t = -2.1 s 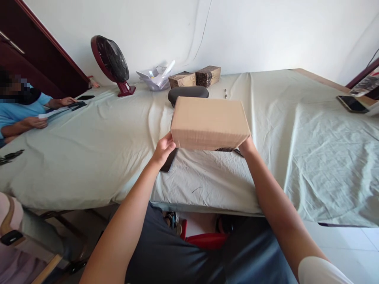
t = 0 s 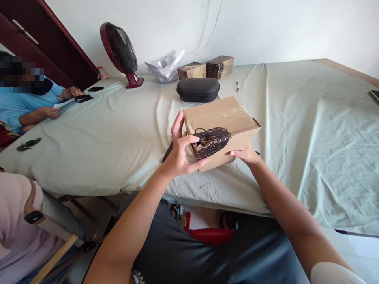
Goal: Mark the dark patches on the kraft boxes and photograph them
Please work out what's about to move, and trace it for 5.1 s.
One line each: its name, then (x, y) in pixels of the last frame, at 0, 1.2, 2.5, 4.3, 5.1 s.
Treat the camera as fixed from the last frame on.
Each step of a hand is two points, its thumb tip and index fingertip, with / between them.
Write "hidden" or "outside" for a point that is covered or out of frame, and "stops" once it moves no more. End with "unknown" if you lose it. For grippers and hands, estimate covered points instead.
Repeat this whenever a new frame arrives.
kraft box with a dark corner patch: (220, 133) (213, 138) (210, 138) (201, 139) (200, 138)
black marker pen: hidden hidden (270, 119) (254, 153) (237, 139)
left hand: (210, 162)/(197, 140) (202, 149)/(180, 112) (199, 142)/(177, 112) (192, 138)/(172, 110) (190, 136)/(172, 111)

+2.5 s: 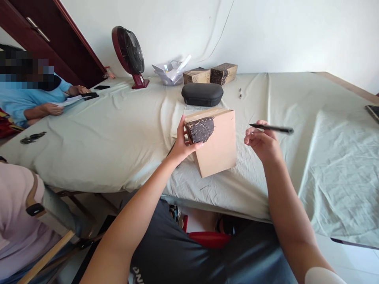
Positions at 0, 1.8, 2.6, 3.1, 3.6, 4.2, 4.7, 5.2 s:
kraft box with a dark corner patch: (213, 142) (205, 143) (204, 142) (205, 141) (204, 139) (205, 140) (205, 140) (210, 134)
black marker pen: (272, 128) (254, 160) (238, 145) (245, 148) (246, 148) (242, 141) (250, 148) (251, 148)
black marker cap: hidden (232, 144) (232, 142) hidden hidden (228, 137) hidden hidden
left hand: (202, 145)/(183, 116) (197, 141)/(179, 114) (195, 139)/(178, 114) (195, 140)/(178, 115) (195, 140)/(179, 115) (194, 140)/(177, 116) (194, 140)/(178, 116) (186, 139)/(179, 127)
right hand: (254, 132)/(255, 127) (256, 153)/(255, 151) (234, 145)/(232, 140) (223, 140)/(224, 141) (227, 140)/(226, 139) (227, 140)/(230, 142) (225, 140)/(227, 142) (221, 150)/(222, 128)

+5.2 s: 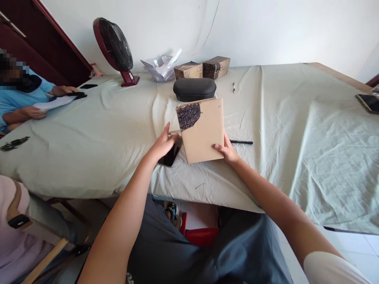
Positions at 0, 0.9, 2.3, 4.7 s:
black smartphone: (170, 154) (167, 136) (166, 157) (166, 157)
left hand: (178, 136)/(171, 124) (184, 140)/(159, 125) (180, 133)/(183, 124) (163, 123)/(175, 128)
right hand: (213, 146)/(214, 123) (213, 146)/(218, 121) (224, 138)/(214, 131) (223, 146)/(229, 112)

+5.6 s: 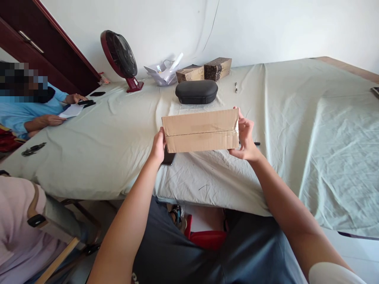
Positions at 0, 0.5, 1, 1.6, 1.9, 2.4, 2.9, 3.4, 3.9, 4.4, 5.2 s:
kraft box with a dark corner patch: (201, 131) (213, 125) (213, 125) (211, 125) (212, 136) (207, 132) (208, 128) (210, 130) (209, 131) (205, 131) (218, 125)
left hand: (159, 127)/(172, 127) (181, 154)/(180, 117) (188, 145)/(179, 114) (186, 148)/(177, 116) (178, 142)/(174, 115) (165, 125)/(183, 128) (174, 151)/(175, 114) (180, 154)/(177, 117) (172, 142)/(179, 122) (163, 127)/(178, 132) (183, 137)/(180, 121)
right hand: (222, 151)/(231, 123) (235, 149)/(243, 114) (235, 149)/(244, 110) (234, 150)/(242, 108) (249, 132)/(232, 117) (241, 128)/(225, 124) (239, 123)/(226, 123) (244, 123)/(222, 125) (243, 127)/(223, 123) unknown

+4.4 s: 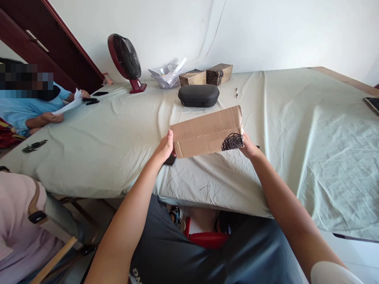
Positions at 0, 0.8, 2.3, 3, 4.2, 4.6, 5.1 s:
kraft box with a dark corner patch: (207, 133) (220, 128) (220, 133) (216, 133) (214, 134) stops
left hand: (167, 128)/(181, 133) (187, 138)/(183, 123) (207, 156)/(191, 119) (207, 134)/(200, 113) (198, 141)/(196, 127) (198, 143)/(198, 131) (198, 143)/(197, 131)

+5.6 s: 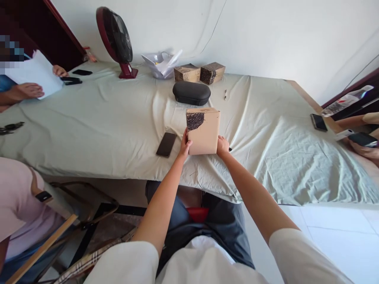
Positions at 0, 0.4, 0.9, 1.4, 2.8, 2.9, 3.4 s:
black marker pen: (230, 149) (228, 152) (227, 154) (224, 152) (238, 139) (238, 140) (225, 137)
black marker cap: hidden (218, 146) (218, 146) (219, 147) (223, 152) (223, 152) hidden
right hand: (214, 142)/(213, 141) (219, 148)/(219, 147) (219, 149)/(223, 141) (225, 153)/(222, 145) (232, 136)/(232, 133) (234, 132)/(232, 132) (215, 139)/(221, 129)

